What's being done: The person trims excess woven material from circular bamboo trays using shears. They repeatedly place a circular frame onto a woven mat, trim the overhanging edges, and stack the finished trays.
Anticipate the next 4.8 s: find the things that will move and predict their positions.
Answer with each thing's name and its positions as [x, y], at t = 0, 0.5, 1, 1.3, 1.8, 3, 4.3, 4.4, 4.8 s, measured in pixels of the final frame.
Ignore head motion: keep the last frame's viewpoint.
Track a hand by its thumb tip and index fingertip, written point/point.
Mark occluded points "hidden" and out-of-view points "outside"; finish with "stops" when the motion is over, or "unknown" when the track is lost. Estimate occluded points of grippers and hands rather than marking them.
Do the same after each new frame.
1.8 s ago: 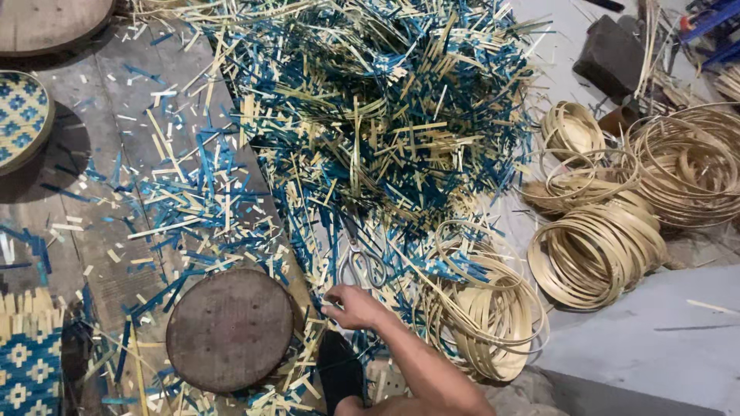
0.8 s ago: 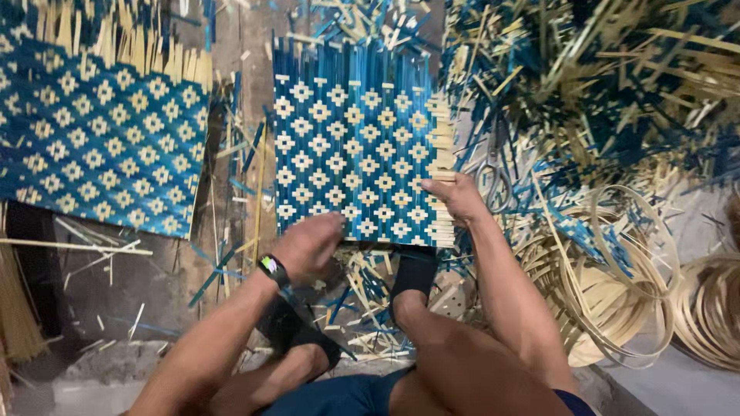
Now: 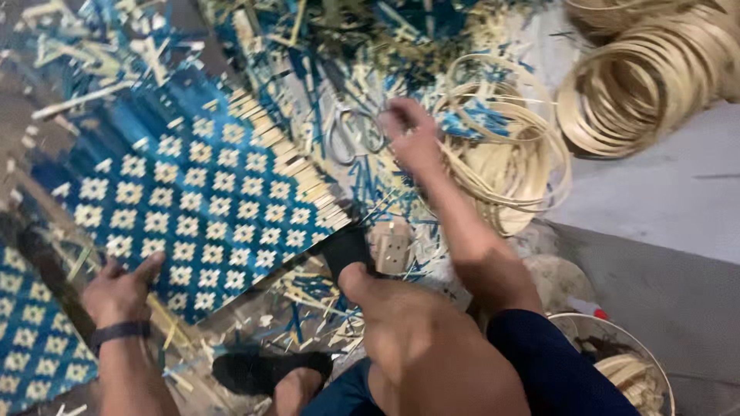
blue and cream woven mat: [197, 208] [163, 223] stops
thin bamboo hoop: [497, 99] [500, 78] [166, 156] [185, 191] [121, 197] [107, 222] [189, 201] [190, 201] [195, 197]
left hand: [159, 258]/[142, 255] [139, 247]/[80, 243] [8, 273]/[84, 273] [5, 281]/[67, 302] outside outside [130, 253]/[116, 252] [134, 252]/[123, 250] [144, 249]/[131, 239]
right hand: [383, 124]/[390, 109] [513, 146]/[515, 141] [312, 132]/[304, 136] [200, 58]/[240, 113] [208, 306]/[182, 301] [139, 132]/[130, 134] [242, 166]/[239, 155] stops

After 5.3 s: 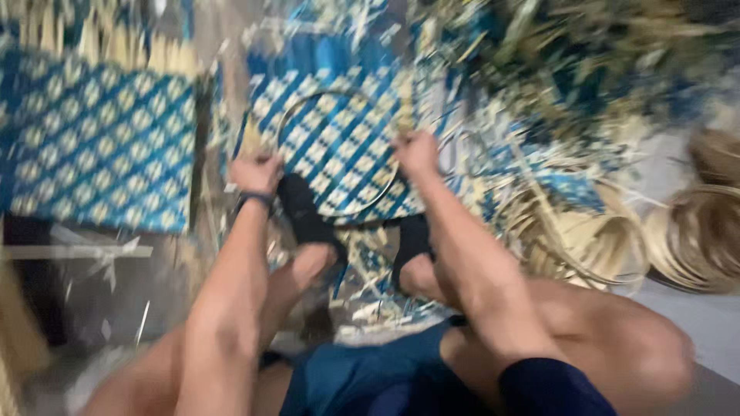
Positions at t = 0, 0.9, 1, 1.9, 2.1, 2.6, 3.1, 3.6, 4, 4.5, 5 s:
blue and cream woven mat: [335, 144] [383, 136] [388, 129] [343, 163] [331, 163] [342, 164] [355, 179] [360, 131] [421, 94] [356, 78] [381, 98]
thin bamboo hoop: [338, 153] [353, 167] [358, 161] [339, 173] [332, 169] [340, 167] [351, 174] [336, 128] [371, 108] [327, 157] [323, 150]
round wooden mold: hidden hidden hidden hidden hidden hidden hidden hidden [365, 113] [328, 157] [323, 150]
left hand: [278, 160]/[270, 159] [331, 99]/[330, 91] [336, 95]/[331, 86] [319, 95]/[316, 104] [317, 94]/[313, 104] [317, 90]/[312, 97] [286, 119]/[292, 134] [315, 94]/[278, 92] [342, 158]/[352, 136] [342, 171]/[314, 144] [354, 157]/[312, 123]
right hand: [394, 142]/[397, 138] [349, 218]/[325, 174] [350, 208]/[330, 171] [342, 97]/[342, 103] [348, 97]/[352, 99] [366, 95]/[369, 107] [309, 108]/[322, 106] [532, 103]/[538, 102] [475, 145]/[475, 145] [450, 156]/[474, 147] [441, 169]/[462, 157]

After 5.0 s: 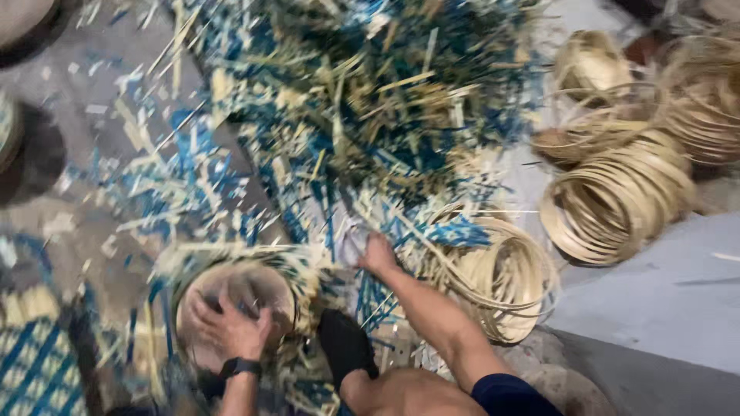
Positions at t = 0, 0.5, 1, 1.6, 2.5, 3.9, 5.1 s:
blue and cream woven mat: [254, 263] [304, 327] [309, 328] [318, 329] [302, 383] [178, 394] [189, 284]
thin bamboo hoop: [236, 314] [229, 321] [235, 317] [252, 308] [267, 319] [251, 331] [251, 328]
round wooden mold: [236, 314] [230, 322] [236, 320] [252, 309] [267, 321] [251, 332] [250, 328]
metal shears: [351, 229] [343, 245] [353, 249] [335, 280] [323, 275] [269, 291] [289, 278]
left hand: [269, 302]/[212, 297] [268, 317]/[202, 298] [279, 314]/[210, 302] [287, 316]/[243, 276] [283, 344]/[277, 291] [294, 336]/[251, 298] [295, 324]/[244, 300]
right hand: [360, 260]/[372, 240] [371, 264]/[380, 250] [373, 266]/[382, 249] [341, 289]/[349, 273] [343, 263]/[345, 250] [319, 268]/[317, 243] [327, 271]/[331, 247]

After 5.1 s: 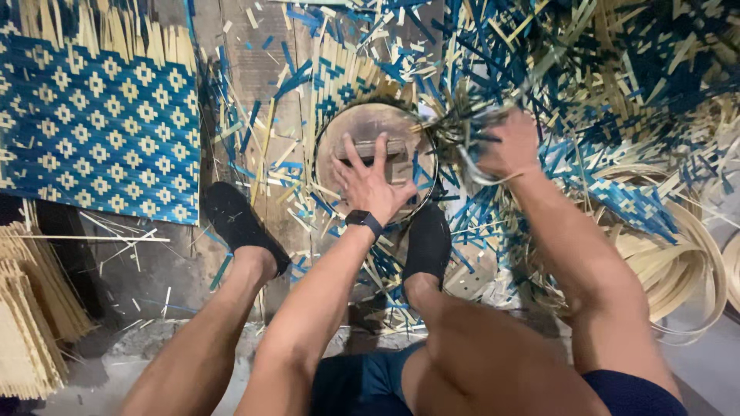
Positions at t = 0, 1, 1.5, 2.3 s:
blue and cream woven mat: [347, 87] [400, 90] [427, 96] [436, 101]
round wooden mold: [376, 163] [373, 174] stops
metal shears: [462, 136] [437, 131] [435, 132] [424, 131]
left hand: [414, 186]/[385, 133] [392, 219]/[405, 164] [380, 224]/[409, 175] [407, 202]/[384, 143]
right hand: [467, 155]/[487, 133] [458, 149]/[471, 121] [469, 132]/[472, 123] [464, 145]/[472, 120]

